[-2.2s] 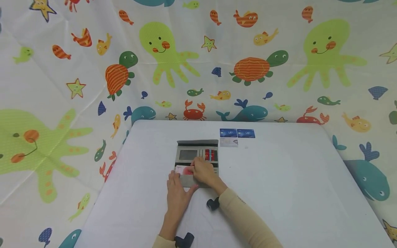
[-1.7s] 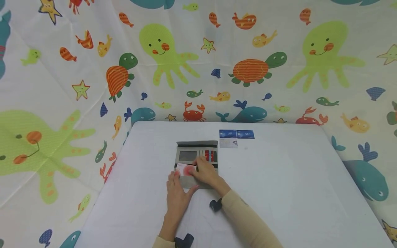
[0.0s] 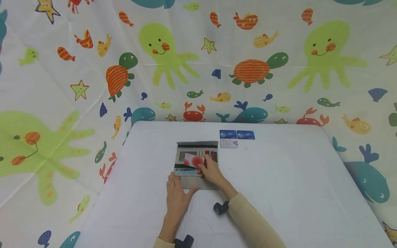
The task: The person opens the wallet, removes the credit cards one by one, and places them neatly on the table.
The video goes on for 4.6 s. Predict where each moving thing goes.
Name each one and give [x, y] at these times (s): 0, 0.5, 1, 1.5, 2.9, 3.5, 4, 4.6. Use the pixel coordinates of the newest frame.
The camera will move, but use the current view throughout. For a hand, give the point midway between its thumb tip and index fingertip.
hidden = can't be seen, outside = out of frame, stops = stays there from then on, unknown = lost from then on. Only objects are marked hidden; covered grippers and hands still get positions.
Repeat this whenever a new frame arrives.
white and red card: [194, 161] [202, 158] [215, 155] [231, 151] [248, 146] stops
right hand: [195, 163] [204, 159] [218, 157] [235, 154] [254, 148] stops

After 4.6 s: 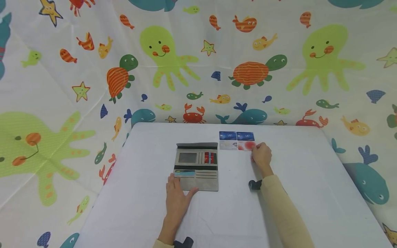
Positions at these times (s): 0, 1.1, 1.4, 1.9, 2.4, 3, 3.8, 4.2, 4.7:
right hand: [253, 148] [251, 149] [244, 149] [230, 152] [211, 158] [195, 169] [188, 176] stops

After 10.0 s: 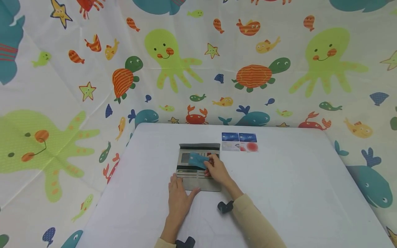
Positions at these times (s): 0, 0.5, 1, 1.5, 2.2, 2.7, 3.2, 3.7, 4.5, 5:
light blue card: [198, 161] [208, 159] [220, 157] [231, 156] stops
right hand: [201, 162] [211, 161] [224, 158] [235, 157] [236, 158] [236, 158] [236, 158] [236, 158] [232, 159] [216, 162]

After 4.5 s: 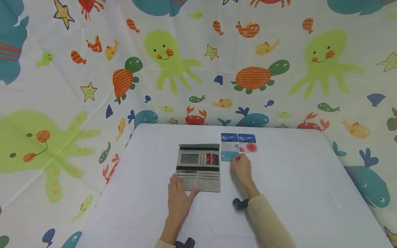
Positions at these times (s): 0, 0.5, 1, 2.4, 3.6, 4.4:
right hand: [232, 160] [216, 163] [203, 168] [193, 173] stops

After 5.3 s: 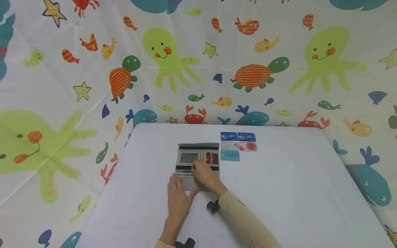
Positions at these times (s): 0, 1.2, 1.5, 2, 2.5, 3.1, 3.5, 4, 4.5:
black VIP card: [185, 171] [185, 170] [185, 169] [186, 166] [188, 165] [191, 163] [194, 167] [200, 168] [212, 169]
right hand: [188, 171] [188, 169] [188, 170] [189, 165] [190, 165] [191, 166] [194, 167] [203, 170] [215, 169]

